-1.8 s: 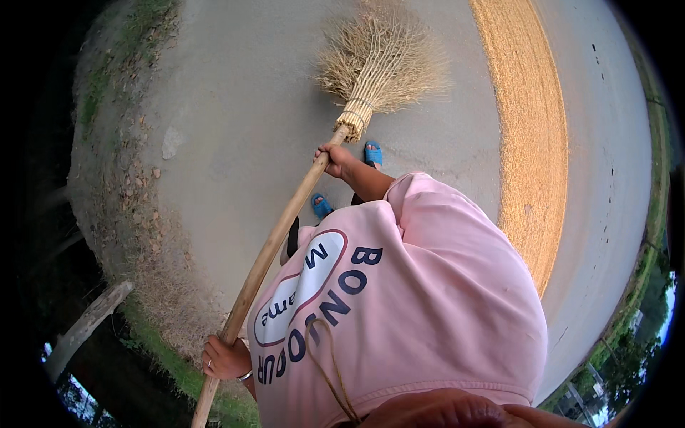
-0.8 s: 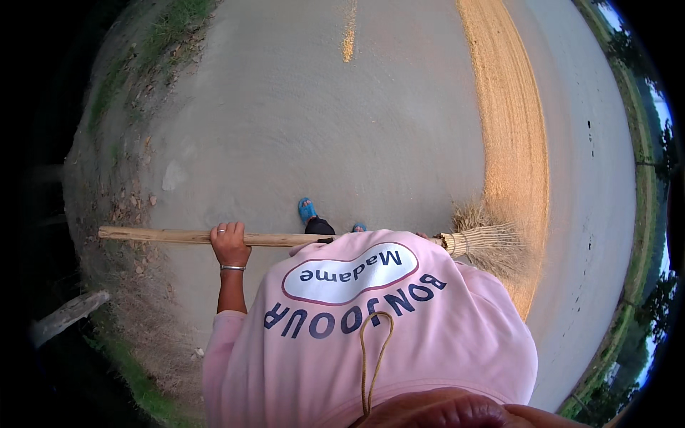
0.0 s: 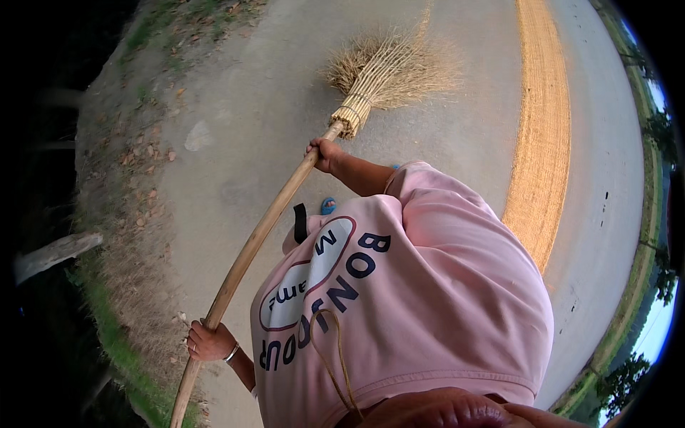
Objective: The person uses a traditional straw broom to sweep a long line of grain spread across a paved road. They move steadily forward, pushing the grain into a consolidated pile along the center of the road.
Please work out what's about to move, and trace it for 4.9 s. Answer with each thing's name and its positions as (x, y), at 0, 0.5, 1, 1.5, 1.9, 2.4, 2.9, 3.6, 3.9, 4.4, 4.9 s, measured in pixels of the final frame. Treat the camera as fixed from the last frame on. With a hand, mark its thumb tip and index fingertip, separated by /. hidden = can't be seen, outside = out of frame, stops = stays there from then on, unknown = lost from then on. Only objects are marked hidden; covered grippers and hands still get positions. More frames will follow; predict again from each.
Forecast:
straw broom with wooden handle: (334, 132) (356, 331) (418, 341) (432, 347) (435, 321) (351, 305) (321, 318) (428, 313) (444, 319) (424, 280) (330, 270)
left hand: (200, 321)/(202, 327) (303, 424)/(306, 427) (315, 391)/(317, 393) (307, 366)/(309, 368) (316, 359)/(316, 360) (324, 403)/(325, 406) (323, 427)/outside (303, 363)/(305, 363) (303, 342)/(304, 343) (287, 333)/(286, 335) (300, 384)/(300, 387)
right hand: (311, 142)/(312, 143) (340, 315)/(341, 314) (410, 312)/(410, 313) (419, 319)/(418, 322) (425, 291)/(424, 294) (341, 291)/(342, 291) (310, 308)/(311, 307) (418, 282)/(418, 283) (427, 283)/(425, 285) (411, 244)/(409, 246) (323, 246)/(324, 246)

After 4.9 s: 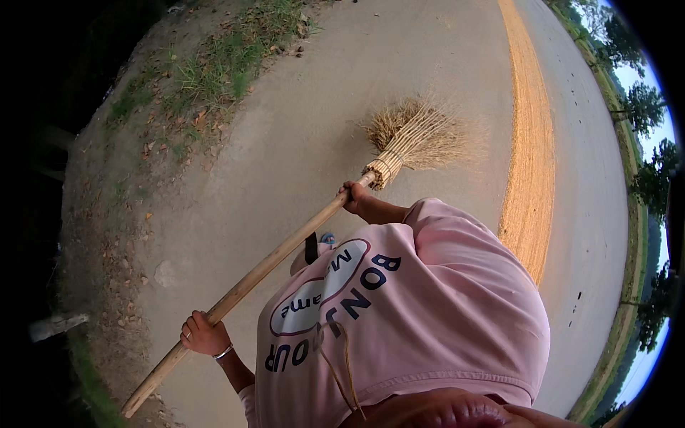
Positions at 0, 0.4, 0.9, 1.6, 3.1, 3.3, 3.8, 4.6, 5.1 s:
straw broom with wooden handle: (367, 180) (304, 175) (406, 147) (440, 190) (381, 85) (404, 94) (455, 129) (435, 77) (361, 35)
left hand: (203, 316)/(203, 317) (200, 396)/(206, 399) (248, 190)/(242, 196) (302, 135)/(306, 131) (277, 156)/(281, 164) (283, 120)/(284, 127) (333, 73)/(338, 70) (303, 106)/(304, 101) (335, 143)/(341, 141)
right hand: (344, 184)/(344, 185) (280, 191)/(281, 192) (372, 154)/(372, 156) (415, 191)/(412, 191) (351, 103)/(351, 103) (375, 108)/(375, 108) (431, 140)/(430, 141) (414, 89)/(413, 90) (339, 56)/(340, 57)

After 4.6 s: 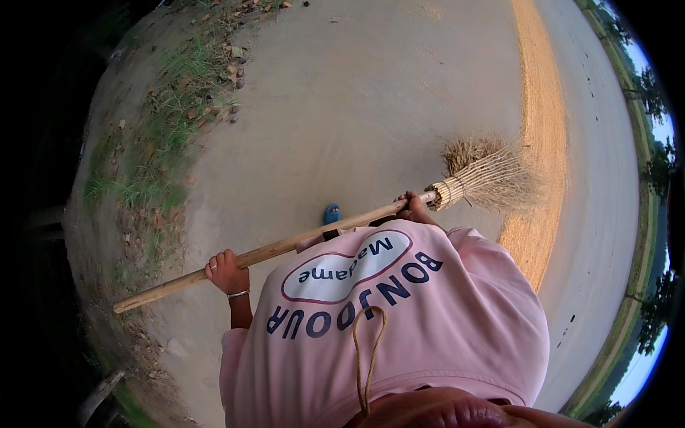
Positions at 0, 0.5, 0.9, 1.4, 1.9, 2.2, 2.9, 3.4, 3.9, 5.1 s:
straw broom with wooden handle: (428, 197) (323, 129) (335, 109) (422, 155) (461, 215) (469, 173) (355, 73) (375, 66) (467, 113) (399, 36)
left hand: (233, 261)/(232, 258) (251, 342)/(254, 345) (246, 311)/(253, 313) (230, 213)/(232, 209) (289, 160)/(293, 153) (288, 156)/(291, 150) (270, 250)/(272, 253) (228, 151)/(223, 159) (314, 55)/(317, 53) (294, 127)/(296, 126)
right hand: (404, 192)/(404, 194) (304, 149)/(306, 149) (310, 131)/(311, 133) (395, 162)/(395, 163) (436, 216)/(435, 218) (445, 178)/(444, 181) (334, 98)/(336, 100) (343, 88)/(343, 89) (438, 129)/(437, 130) (378, 58)/(379, 59)

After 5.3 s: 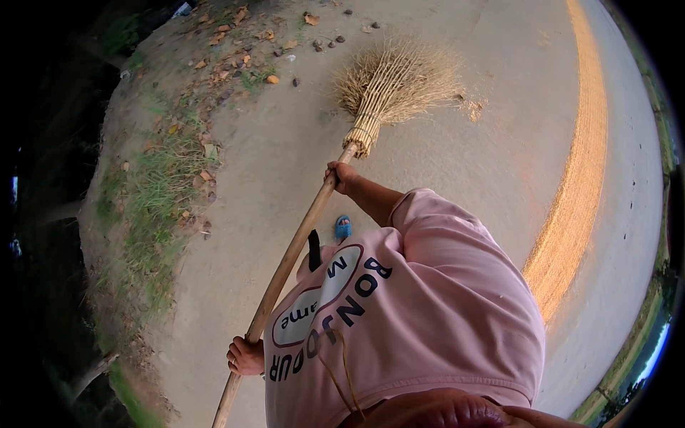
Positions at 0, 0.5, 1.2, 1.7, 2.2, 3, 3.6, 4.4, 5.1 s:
straw broom with wooden handle: (349, 153) (391, 159) (478, 244) (491, 207) (437, 108) (474, 115) (508, 200) (521, 115) (436, 34)
left hand: (243, 339)/(245, 345) (221, 296)/(216, 311) (320, 153)/(325, 149) (312, 155)/(315, 147) (271, 219)/(270, 220) (301, 88)/(295, 91) (399, 68)/(406, 65) (369, 71)/(373, 66) (373, 111)/(378, 117)
right hand: (328, 165)/(330, 167) (359, 168)/(358, 170) (451, 237)/(450, 239) unknown

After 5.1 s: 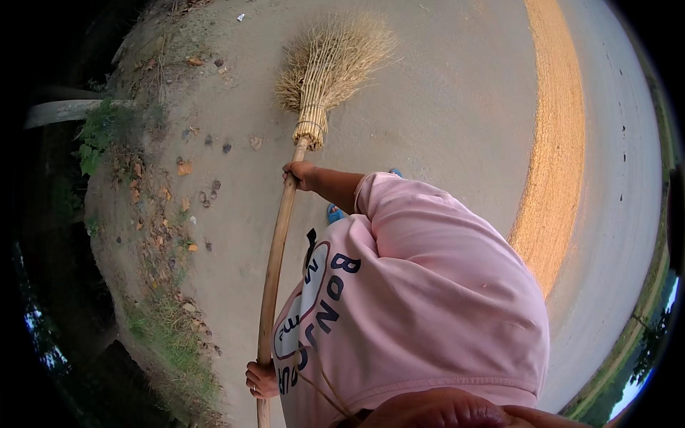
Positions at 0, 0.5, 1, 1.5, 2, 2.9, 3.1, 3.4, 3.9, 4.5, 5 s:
straw broom with wooden handle: (302, 148) (415, 143) (471, 200) (499, 194) (438, 82) (378, 38) (424, 53) (471, 83) (495, 117) (444, 22) (349, 1)
left hand: (255, 362)/(259, 368) (219, 255)/(220, 262) (288, 148)/(292, 145) (305, 123)/(307, 119) (257, 175)/(256, 174) (238, 163)/(243, 178) (239, 108)/(245, 118) (292, 52)/(297, 54) (325, 50)/(330, 44) (281, 71)/(282, 67) (282, 118)/(283, 125)
right hand: (286, 168)/(288, 168) (385, 148)/(384, 149) (444, 194)/(444, 195) (457, 179)/(455, 181) (416, 95)/(415, 98) (352, 67)/(353, 68) (398, 74)/(398, 75) (448, 101)/(447, 103) (472, 134)/(470, 136) (426, 44)/(426, 44) (332, 28)/(334, 29)

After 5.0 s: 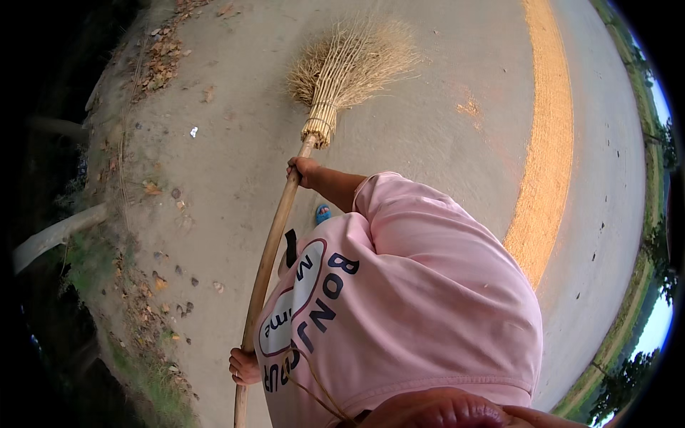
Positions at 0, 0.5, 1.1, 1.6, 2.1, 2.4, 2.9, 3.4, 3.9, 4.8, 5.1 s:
straw broom with wooden handle: (308, 144) (382, 134) (477, 215) (487, 241) (484, 129) (437, 79) (384, 36) (472, 86) (505, 147) (477, 44) (421, 8)
left hand: (240, 348)/(242, 355) (210, 287)/(209, 292) (308, 132)/(313, 130) (339, 115)/(344, 113) (291, 108)/(293, 103) (268, 181)/(269, 182) (288, 188)/(283, 197) (293, 61)/(296, 66) (366, 29)/(373, 25) (317, 44)/(320, 39) (328, 87)/(331, 86)
right hand: (293, 162)/(294, 163) (352, 142)/(352, 143) (449, 207)/(447, 208) (459, 222)/(456, 223) (457, 135)/(456, 137) (410, 93)/(410, 95) (351, 61)/(352, 62) (441, 98)/(439, 99) (475, 155)/(472, 154) (449, 60)/(449, 61) (397, 28)/(397, 30)

